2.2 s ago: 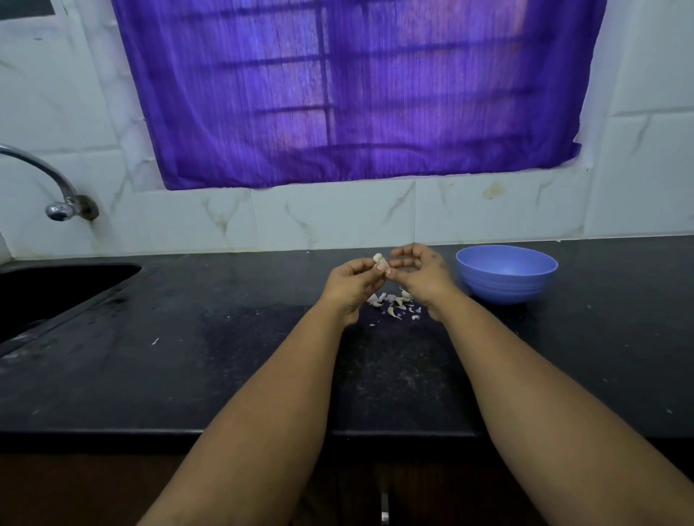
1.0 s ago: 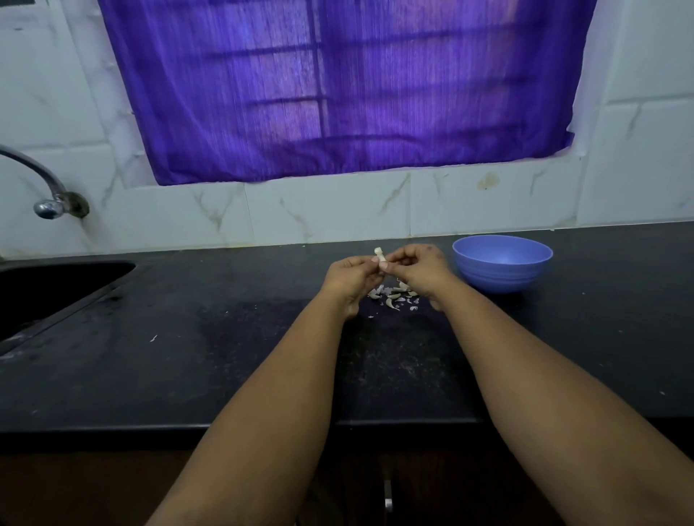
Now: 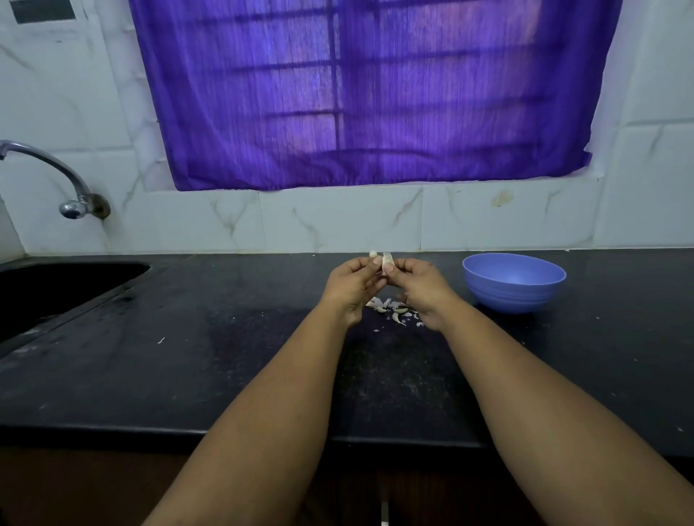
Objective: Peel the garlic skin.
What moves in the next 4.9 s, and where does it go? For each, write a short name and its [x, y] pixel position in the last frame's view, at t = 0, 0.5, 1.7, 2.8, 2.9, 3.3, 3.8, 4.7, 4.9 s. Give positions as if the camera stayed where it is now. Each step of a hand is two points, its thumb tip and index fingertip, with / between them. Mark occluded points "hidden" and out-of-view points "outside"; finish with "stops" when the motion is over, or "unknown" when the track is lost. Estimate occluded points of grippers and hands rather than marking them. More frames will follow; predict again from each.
garlic bulb piece with stem: [382, 261] [376, 264] [394, 265] [395, 265] [396, 263] [353, 263] hidden hidden hidden
left hand: [381, 262]/[382, 264] [373, 260]/[375, 264] [391, 274]/[393, 272] [393, 275]/[392, 275] [393, 274]/[393, 274] [338, 266]/[346, 279] [323, 303]/[303, 294] [391, 268]/[384, 272] [391, 271]/[386, 273]
right hand: [382, 263]/[379, 269] [409, 267]/[405, 270] [395, 271]/[390, 263] [393, 264]/[396, 269] [392, 264]/[394, 269] [409, 284]/[416, 284] [409, 293]/[405, 287] [390, 272]/[391, 264] [390, 274]/[391, 266]

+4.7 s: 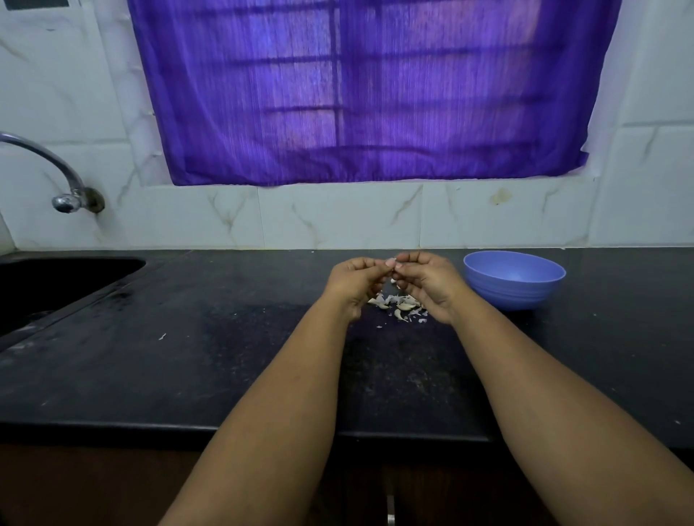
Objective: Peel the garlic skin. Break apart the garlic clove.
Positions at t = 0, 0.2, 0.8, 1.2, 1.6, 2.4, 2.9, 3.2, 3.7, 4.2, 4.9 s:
left hand: [395, 265]/[388, 269] [395, 268]/[389, 270] [367, 286]/[373, 274] [377, 303]/[377, 301] [378, 298]/[370, 282] [353, 296]/[345, 291] [345, 295]/[352, 295] [389, 269]/[380, 256] [393, 270]/[390, 267] [380, 271]/[385, 270] [320, 244]/[337, 260]
right hand: [393, 269]/[395, 261] [393, 271]/[395, 263] [422, 279]/[412, 280] [391, 305]/[392, 307] [398, 284]/[396, 285] [422, 271]/[407, 281] [392, 279]/[391, 289] [388, 264]/[380, 258] [400, 258]/[401, 259] [396, 273]/[391, 267] [376, 284]/[377, 287]

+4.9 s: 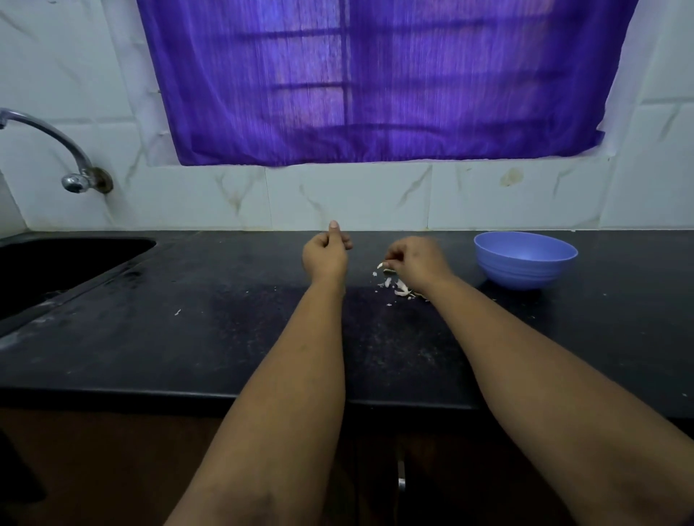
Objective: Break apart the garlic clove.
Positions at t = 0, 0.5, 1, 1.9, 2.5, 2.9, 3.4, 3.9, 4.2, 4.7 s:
small garlic clove: hidden hidden hidden [390, 243] [390, 234] [391, 240] [388, 238] [373, 234] [380, 235] [390, 240]
left hand: [331, 223]/[348, 239] [342, 229]/[350, 251] [345, 230]/[348, 247] [383, 240]/[385, 240] [389, 232]/[396, 239] [392, 236]/[398, 243] [386, 233]/[394, 240] [374, 235]/[379, 234] [383, 237]/[383, 236] [392, 240]/[392, 237]
right hand: [386, 263]/[387, 266] [376, 269]/[368, 269] [380, 258]/[375, 263] [389, 239]/[388, 239] [391, 235]/[390, 230] [393, 236]/[394, 232] [397, 232]/[396, 238] [397, 253]/[396, 250] [413, 253]/[399, 244] [401, 231]/[397, 227]

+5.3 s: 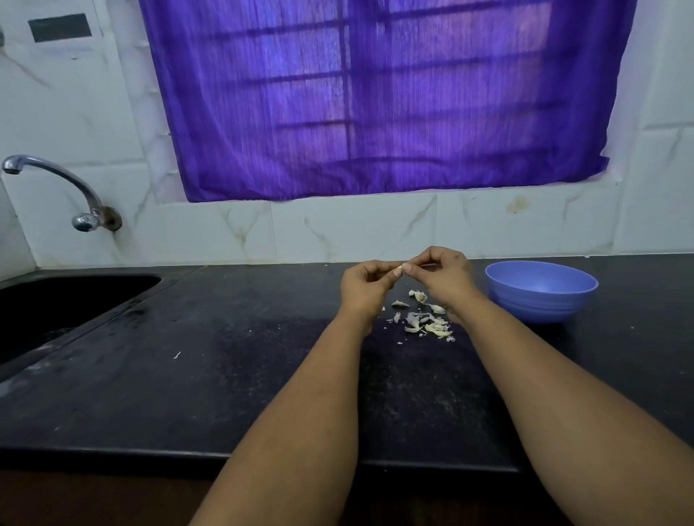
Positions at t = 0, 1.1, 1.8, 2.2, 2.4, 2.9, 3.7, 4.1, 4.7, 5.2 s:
small garlic clove: [402, 268] [381, 261] [391, 265] [400, 265] [402, 266] [401, 266] [402, 267] [390, 265] [386, 264] [375, 264]
left hand: [400, 272]/[398, 268] [386, 264]/[381, 255] [396, 270]/[389, 266] [400, 270]/[400, 268] [403, 268]/[399, 259] [405, 272]/[406, 262] [406, 273]/[405, 264] [393, 270]/[389, 261] [389, 269]/[391, 259] [379, 266]/[380, 259]
right hand: [402, 268]/[409, 268] [397, 262]/[398, 267] [407, 267]/[406, 264] [402, 261]/[405, 257] [402, 259]/[409, 258] [402, 259]/[407, 257] [403, 260]/[406, 261] [397, 265]/[400, 272] [407, 264]/[402, 274] [419, 261]/[413, 271]

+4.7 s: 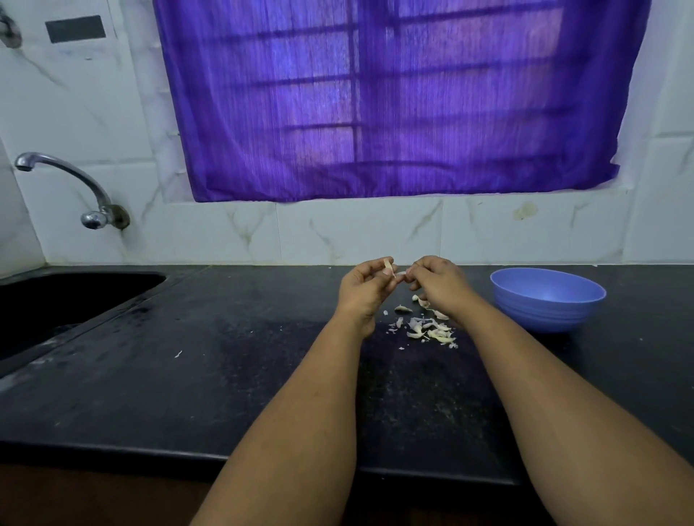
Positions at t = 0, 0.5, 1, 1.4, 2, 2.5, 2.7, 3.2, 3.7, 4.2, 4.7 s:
small garlic clove: [389, 268] [378, 267] [394, 273] [387, 276] [402, 278] [405, 277] [406, 277] [405, 277] [386, 270] [394, 274] [399, 280]
left hand: [392, 273]/[395, 263] [382, 270]/[384, 263] [401, 279]/[395, 276] [393, 275]/[391, 277] [401, 281]/[404, 279] [404, 278]/[405, 276] [405, 278]/[406, 276] [405, 279]/[406, 276] [387, 272]/[389, 269] [399, 280]/[393, 273] [403, 288]/[399, 281]
right hand: [411, 268]/[405, 278] [423, 265]/[417, 276] [421, 288]/[408, 278] [430, 293]/[404, 285] [402, 281]/[405, 277] [404, 277]/[408, 274] [404, 274]/[409, 274] [406, 274]/[408, 281] [402, 283]/[400, 291] [425, 296]/[409, 294] [398, 277]/[402, 282]

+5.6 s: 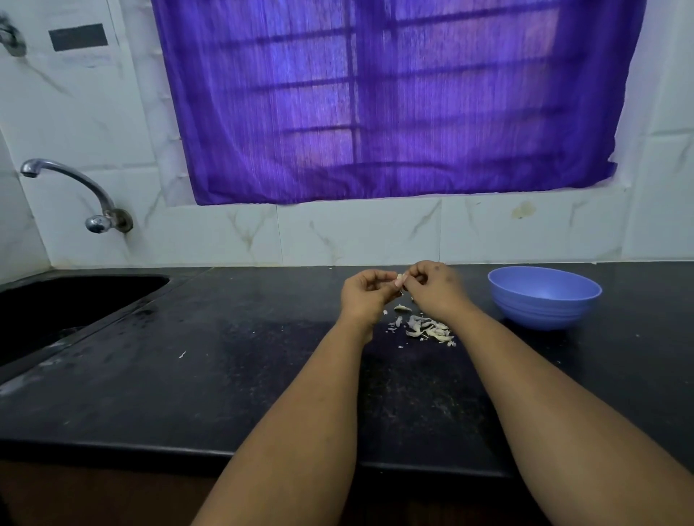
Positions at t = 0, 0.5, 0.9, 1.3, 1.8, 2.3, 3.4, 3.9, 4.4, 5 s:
left hand: [402, 284]/[400, 280] [398, 285]/[397, 280] [393, 273]/[394, 279] [398, 275]/[396, 278] [397, 278]/[398, 281] [397, 274]/[397, 274] [395, 268]/[401, 272] [394, 280]/[394, 273] [400, 284]/[399, 278] [404, 276]/[402, 278]
right hand: [402, 275]/[404, 282] [405, 275]/[402, 281] [396, 281]/[401, 281] [400, 276]/[398, 281] [403, 277]/[404, 286] [403, 271]/[402, 281] [405, 275]/[402, 285] [419, 294]/[413, 290] [406, 277]/[417, 260] [402, 274]/[423, 258]

